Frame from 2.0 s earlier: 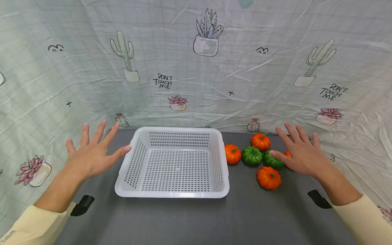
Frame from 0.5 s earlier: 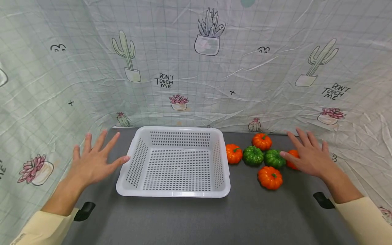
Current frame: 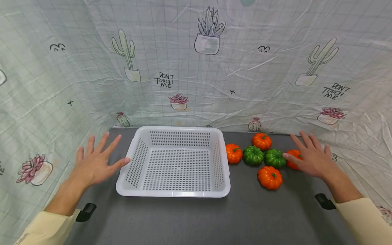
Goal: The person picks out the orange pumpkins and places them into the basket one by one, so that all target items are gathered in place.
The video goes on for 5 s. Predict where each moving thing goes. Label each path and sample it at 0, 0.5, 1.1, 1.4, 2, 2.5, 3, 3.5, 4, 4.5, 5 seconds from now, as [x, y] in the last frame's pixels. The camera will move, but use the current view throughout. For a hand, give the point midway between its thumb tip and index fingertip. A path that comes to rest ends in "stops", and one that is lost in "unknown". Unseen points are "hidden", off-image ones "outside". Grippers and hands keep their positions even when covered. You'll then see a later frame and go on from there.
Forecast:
orange toy pumpkin: [294, 159] [294, 159] [294, 159] [294, 159] [296, 158] [296, 159] [300, 159] [300, 158] [300, 155] [291, 151] [285, 149]
left hand: [122, 146] [122, 148] [125, 152] [128, 155] [131, 160] stops
right hand: [287, 144] [288, 147] [293, 152] [295, 153] [297, 157] [297, 159] [302, 159] [302, 157] [301, 154] [292, 151] [285, 148]

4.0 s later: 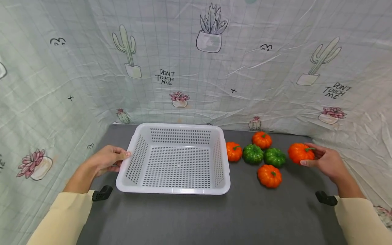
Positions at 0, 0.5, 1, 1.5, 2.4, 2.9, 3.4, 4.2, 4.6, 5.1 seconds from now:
orange toy pumpkin: [300, 154] [291, 150] [285, 148] [277, 146] [261, 141] [253, 140] [245, 140] [233, 139] [227, 138] [220, 139]
right hand: [301, 154] [292, 150] [285, 147] [278, 145] [261, 140] [254, 139] [246, 138] [234, 138] [228, 137] [220, 137]

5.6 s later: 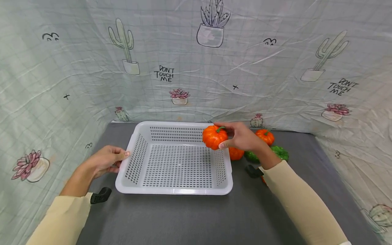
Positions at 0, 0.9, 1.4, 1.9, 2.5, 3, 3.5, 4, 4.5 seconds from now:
orange toy pumpkin: [214, 137] [203, 140] [198, 141] [191, 141] [184, 144] [180, 145] [176, 145] [174, 146] [171, 145]
right hand: [215, 135] [203, 137] [197, 138] [191, 139] [182, 141] [178, 143] [175, 143] [172, 144] [170, 144]

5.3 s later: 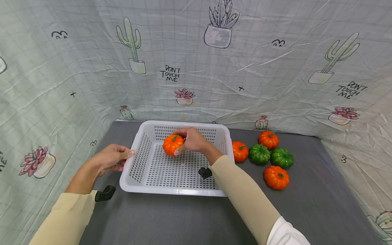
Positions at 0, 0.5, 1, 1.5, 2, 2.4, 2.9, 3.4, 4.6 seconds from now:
right hand: [172, 144] [172, 144] [172, 145] [172, 145] [172, 146] [172, 147] [171, 147] [171, 147] [180, 135]

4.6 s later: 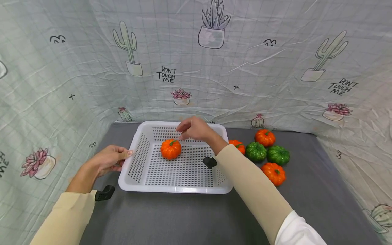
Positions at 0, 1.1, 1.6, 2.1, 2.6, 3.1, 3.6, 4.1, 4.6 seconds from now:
right hand: [177, 135] [211, 132] [233, 139] [249, 146] [266, 154] [277, 165] [278, 170] [275, 173] [274, 175]

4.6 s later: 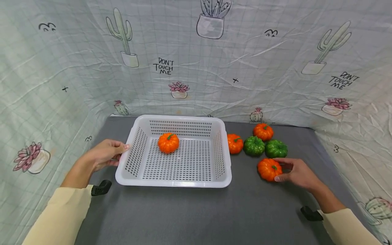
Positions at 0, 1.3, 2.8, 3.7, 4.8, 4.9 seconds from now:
orange toy pumpkin: [269, 169] [260, 174] [245, 177] [226, 169] [206, 148] [204, 145]
right hand: [272, 170] [264, 172] [252, 175] [238, 165] [215, 145] [213, 142]

